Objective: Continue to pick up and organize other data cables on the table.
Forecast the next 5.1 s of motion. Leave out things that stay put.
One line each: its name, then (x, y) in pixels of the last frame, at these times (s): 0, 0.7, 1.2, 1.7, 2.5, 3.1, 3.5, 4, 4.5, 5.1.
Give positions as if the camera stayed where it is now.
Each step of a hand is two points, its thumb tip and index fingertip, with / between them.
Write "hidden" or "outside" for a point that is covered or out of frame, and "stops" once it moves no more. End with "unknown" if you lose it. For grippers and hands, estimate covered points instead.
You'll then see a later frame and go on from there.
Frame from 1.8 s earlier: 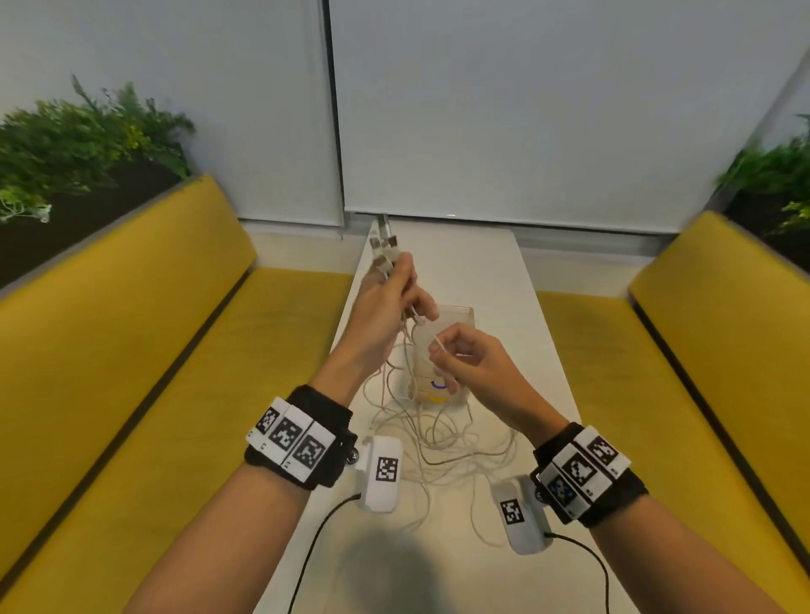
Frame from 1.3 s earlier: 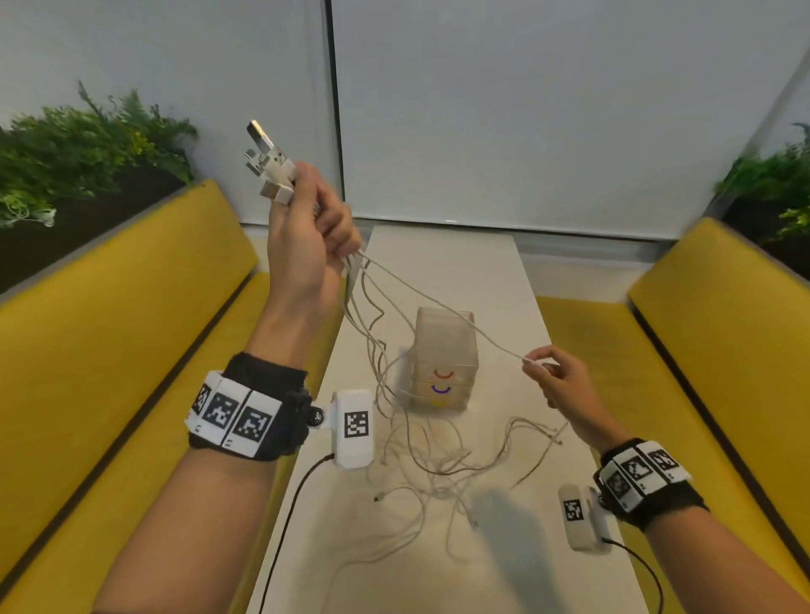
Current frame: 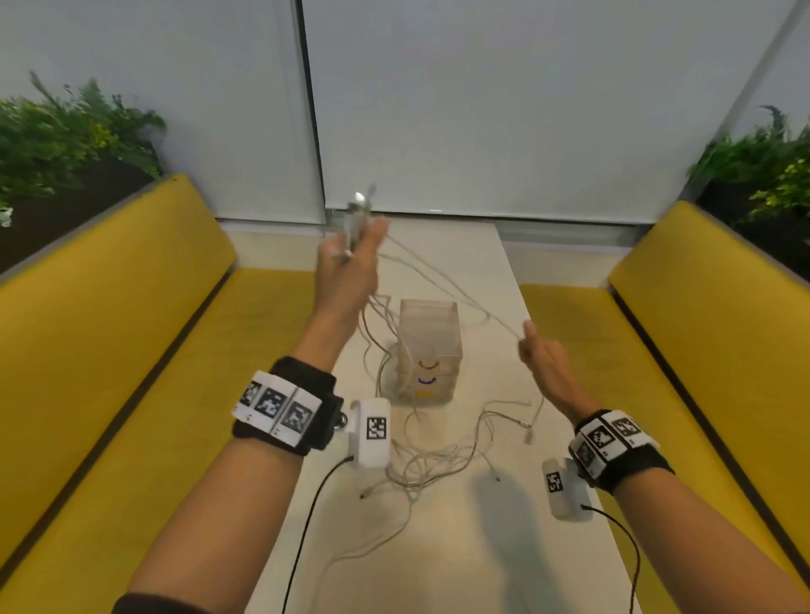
bundle of white data cables: (386, 348) (409, 337) (374, 359) (368, 356) (407, 374) (358, 351) (413, 367) (401, 334) (395, 322) (418, 343)
left hand: (385, 225)/(382, 248) (423, 214)/(411, 246) (379, 242)/(375, 263) (371, 261)/(360, 285) (419, 298)/(436, 329) (303, 226)/(309, 254) (415, 265)/(394, 306) (348, 221)/(329, 273) (301, 188)/(284, 250) (412, 219)/(390, 274)
right hand: (523, 321)/(526, 363) (469, 335)/(467, 327) (384, 499)/(368, 485) (364, 469)/(363, 458) (416, 307)/(419, 304) (471, 376)/(485, 397) (401, 357)/(403, 304) (404, 361)/(433, 373) (457, 366)/(483, 386) (379, 367)/(389, 364)

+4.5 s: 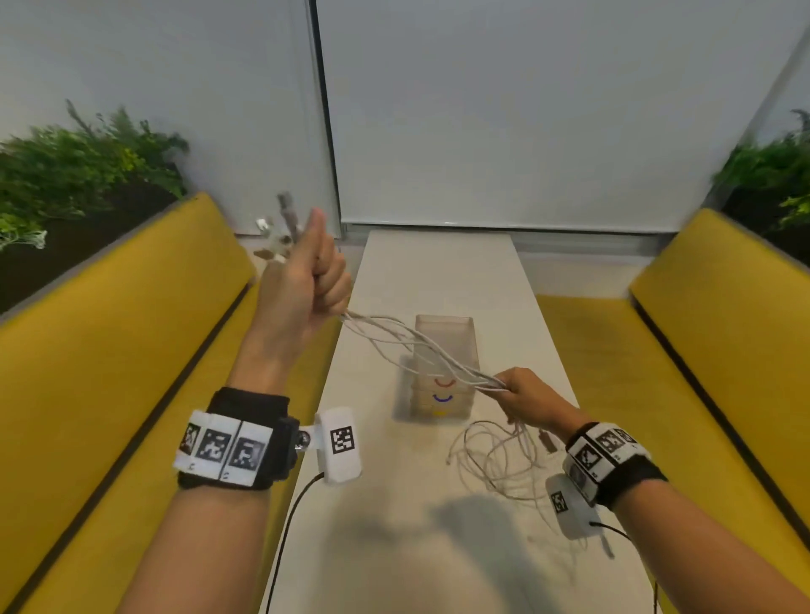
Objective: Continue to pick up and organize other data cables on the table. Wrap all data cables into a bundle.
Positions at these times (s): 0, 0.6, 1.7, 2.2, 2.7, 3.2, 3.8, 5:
bundle of white data cables: (411, 344) (434, 366) (446, 393) (422, 301) (409, 275) (385, 262) (350, 264) (451, 356)
left hand: (317, 214)/(300, 276) (428, 242)/(406, 298) (459, 411)/(446, 403) (406, 282)/(378, 309) (380, 230)/(384, 248) (341, 194)/(348, 225) (297, 205)/(303, 239) (455, 296)/(436, 297)
right hand: (474, 387)/(501, 408) (395, 389)/(405, 385) (437, 402)/(452, 401) (472, 354)/(505, 369) (479, 387)/(502, 400) (495, 426)/(519, 404) (500, 425)/(516, 415) (435, 347)/(434, 292)

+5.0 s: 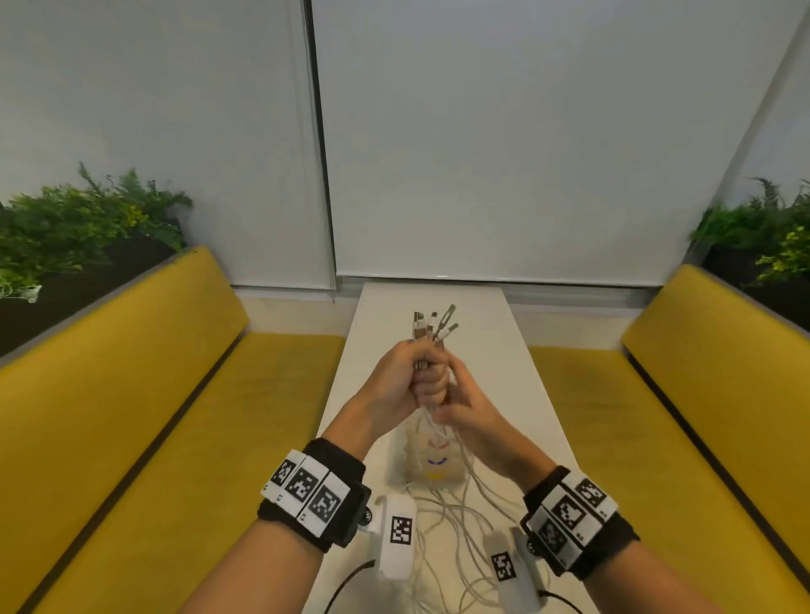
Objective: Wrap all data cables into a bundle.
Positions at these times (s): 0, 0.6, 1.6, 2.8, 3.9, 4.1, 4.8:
bundle of white data cables: (443, 424) (451, 422) (478, 459) (419, 437) (455, 459) (460, 461) (446, 434)
left hand: (447, 362)/(428, 364) (440, 307)/(404, 357) (465, 405)/(479, 426) (429, 346)/(397, 320) (486, 462)/(493, 473) (470, 448)/(470, 455) (450, 395)/(455, 407)
right hand: (427, 414)/(425, 355) (424, 441)/(462, 437) (449, 368)/(454, 403) (403, 399)/(394, 377) (455, 446)/(449, 453) (456, 445)/(459, 456) (433, 388)/(423, 395)

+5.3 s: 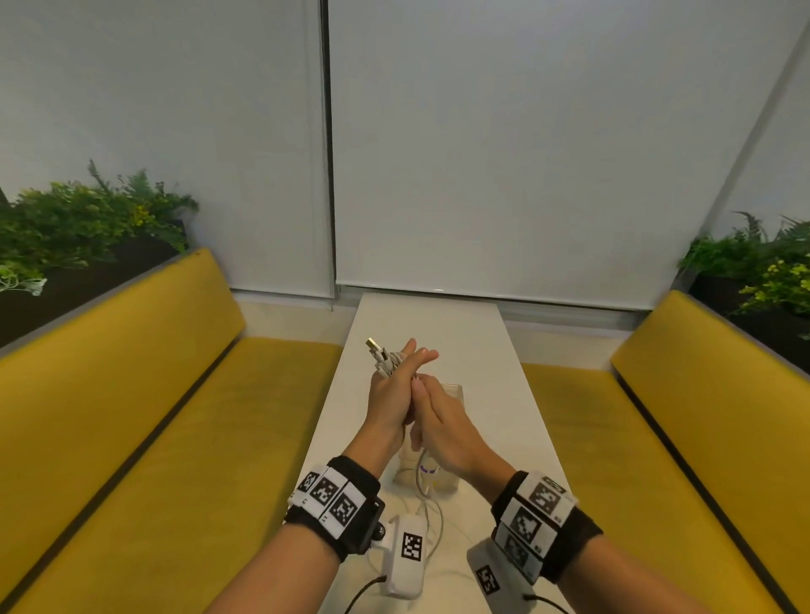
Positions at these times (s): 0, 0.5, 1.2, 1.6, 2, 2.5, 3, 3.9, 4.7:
bundle of white data cables: (402, 392) (412, 373) (402, 365) (402, 355) (435, 409) (440, 438) (409, 382) (400, 366) (439, 413)
left hand: (432, 350)/(427, 344) (446, 350)/(419, 323) (416, 337)/(414, 307) (432, 354)/(459, 309) (441, 457)/(494, 436) (447, 481)/(438, 489) (420, 404)/(434, 368) (432, 356)/(408, 319) (451, 446)/(453, 433)
right hand: (414, 381)/(400, 395) (425, 373)/(417, 365) (396, 399)/(399, 438) (388, 410)/(399, 437) (431, 449)/(435, 446) (447, 423)/(438, 434) (421, 383)/(424, 406) (403, 416)/(398, 427) (451, 455)/(436, 467)

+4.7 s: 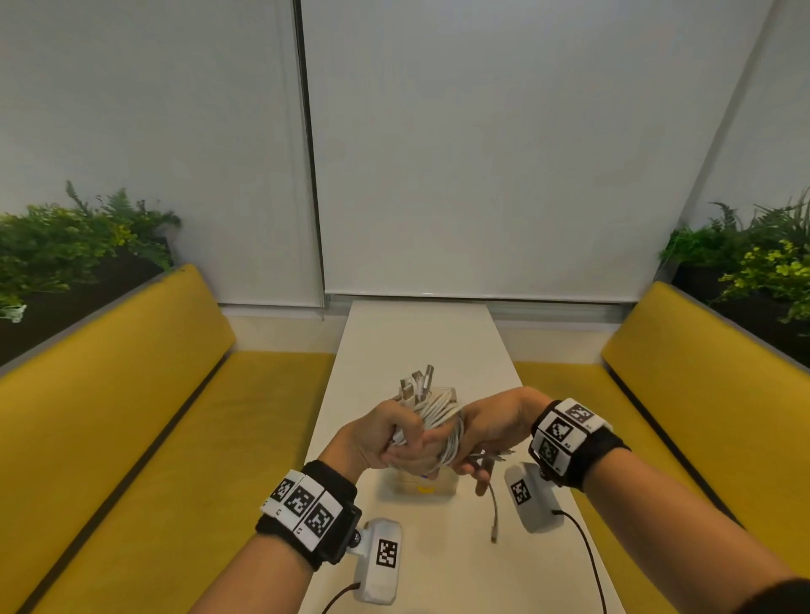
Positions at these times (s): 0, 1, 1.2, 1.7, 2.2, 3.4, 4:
bundle of white data cables: (430, 418) (473, 486) (471, 482) (440, 420) (436, 397) (459, 368) (436, 364)
left hand: (442, 451)/(444, 438) (456, 525)/(460, 513) (451, 518)/(454, 503) (464, 459)/(464, 443) (450, 434)/(453, 423) (448, 371)/(447, 368) (426, 347)/(418, 362)
right hand: (445, 459)/(430, 472) (420, 427)/(433, 472) (424, 417)/(438, 428) (444, 380)/(445, 405) (462, 359)/(457, 380) (495, 355)/(485, 362) (454, 365)/(438, 367)

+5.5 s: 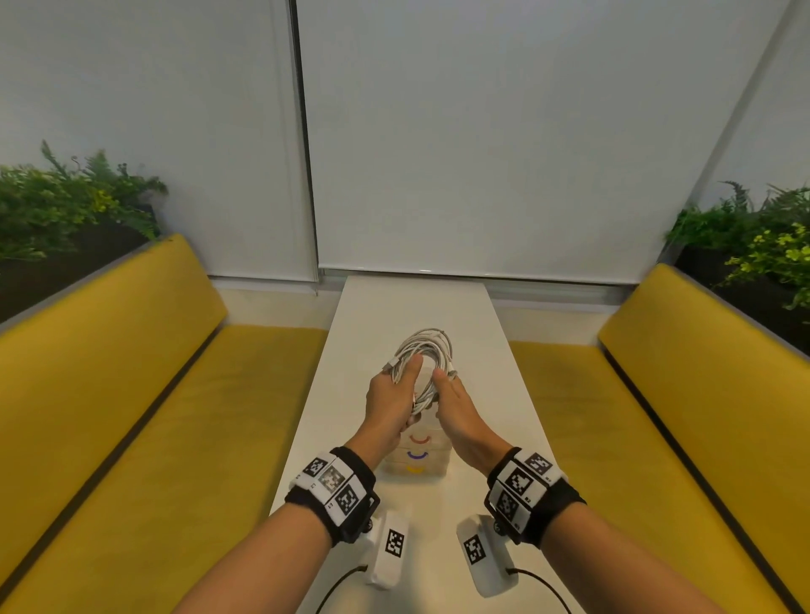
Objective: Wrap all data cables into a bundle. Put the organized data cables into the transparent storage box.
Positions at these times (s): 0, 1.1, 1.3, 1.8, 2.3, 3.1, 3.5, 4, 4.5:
bundle of white data cables: (423, 363) (370, 414) (366, 415) (374, 429) (424, 458) (431, 455) (430, 455) (430, 457) (431, 446)
transparent storage box drawer with yellow handle: (418, 466) (418, 466) (415, 452) (415, 454) (427, 467) (433, 465) stops
left hand: (416, 355)/(419, 371) (362, 403)/(363, 422) (357, 403)/(359, 422) (363, 414)/(361, 440) (416, 441)/(417, 462) (418, 443)/(407, 451) (434, 476)/(431, 433) (435, 473)/(439, 457) (434, 469)/(437, 439)
right hand: (436, 365)/(412, 364) (412, 443)/(415, 450) (410, 440)/(414, 444) (416, 464)/(413, 466) (422, 495)/(420, 489) (420, 495)/(418, 492) (426, 489)/(420, 488) (429, 494)/(425, 492) (429, 500)/(427, 491)

